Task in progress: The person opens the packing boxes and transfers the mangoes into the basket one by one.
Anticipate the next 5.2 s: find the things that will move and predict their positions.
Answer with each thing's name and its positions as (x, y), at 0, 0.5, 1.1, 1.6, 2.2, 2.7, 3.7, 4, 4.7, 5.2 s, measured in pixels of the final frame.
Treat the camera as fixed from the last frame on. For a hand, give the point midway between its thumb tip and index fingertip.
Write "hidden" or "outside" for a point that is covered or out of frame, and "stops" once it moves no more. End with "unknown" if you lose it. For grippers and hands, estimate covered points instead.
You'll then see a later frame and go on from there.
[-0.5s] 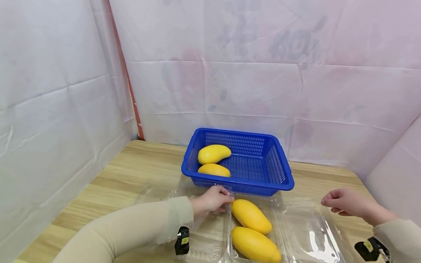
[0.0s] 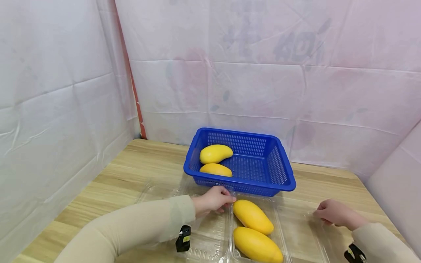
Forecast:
left hand: (241, 202) (236, 204) (203, 172) (199, 166) (235, 238) unknown

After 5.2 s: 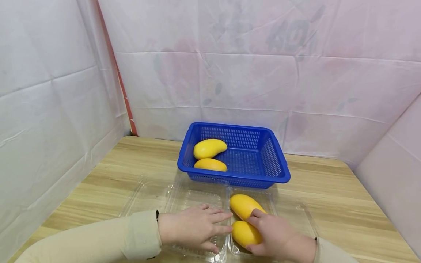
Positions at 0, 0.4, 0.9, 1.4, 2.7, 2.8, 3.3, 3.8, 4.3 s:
yellow mango: (254, 237) (256, 238) (256, 241) (255, 242) (254, 227) (255, 226) (254, 222) (254, 217) (254, 213)
right hand: (252, 240) (254, 237) (257, 242) (254, 244) (260, 231) (260, 229) (259, 224) (260, 221) (260, 217)

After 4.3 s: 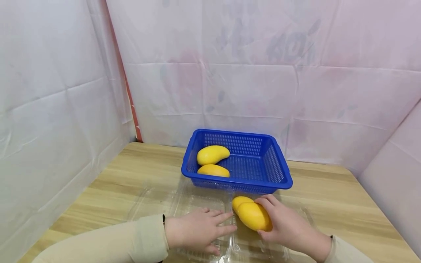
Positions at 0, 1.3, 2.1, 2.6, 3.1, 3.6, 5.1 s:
yellow mango: (257, 218) (256, 210) (257, 207) (258, 205) (262, 192) (262, 184) (258, 164)
right hand: (263, 221) (262, 214) (263, 211) (265, 208) (269, 196) (270, 187) (266, 167)

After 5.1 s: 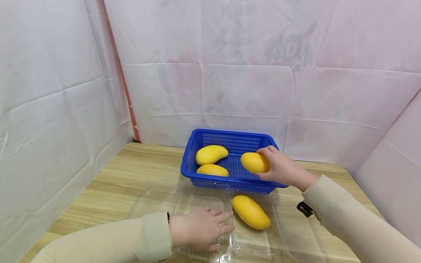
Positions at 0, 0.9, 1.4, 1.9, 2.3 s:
yellow mango: (257, 163) (249, 152) (249, 147) (248, 145) (244, 143)
right hand: (265, 166) (257, 155) (257, 150) (256, 147) (251, 144)

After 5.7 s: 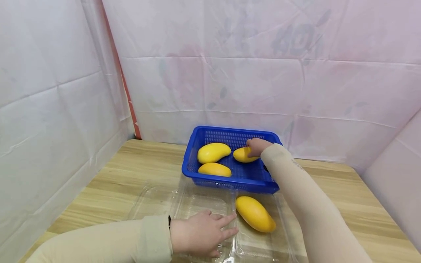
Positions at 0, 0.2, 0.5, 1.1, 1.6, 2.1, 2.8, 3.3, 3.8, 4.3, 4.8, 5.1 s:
right hand: (254, 152) (256, 149) (257, 148) (259, 151) (259, 160) (262, 167) (265, 187) (260, 210) (256, 213) (257, 215) (257, 218) (258, 219)

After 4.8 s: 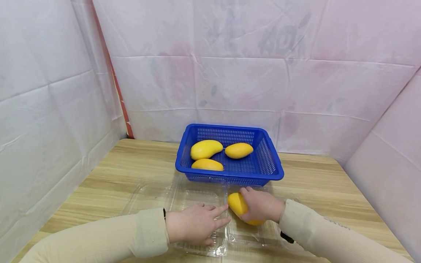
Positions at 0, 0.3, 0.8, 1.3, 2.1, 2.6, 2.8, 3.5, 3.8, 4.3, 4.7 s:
yellow mango: (246, 209) (246, 209) (246, 205) (245, 203) (247, 196) (245, 194) (246, 193) (245, 182) (246, 173) (248, 162) (245, 158)
right hand: (248, 210) (248, 211) (249, 206) (249, 205) (253, 198) (251, 197) (253, 196) (252, 182) (252, 174) (254, 162) (251, 159)

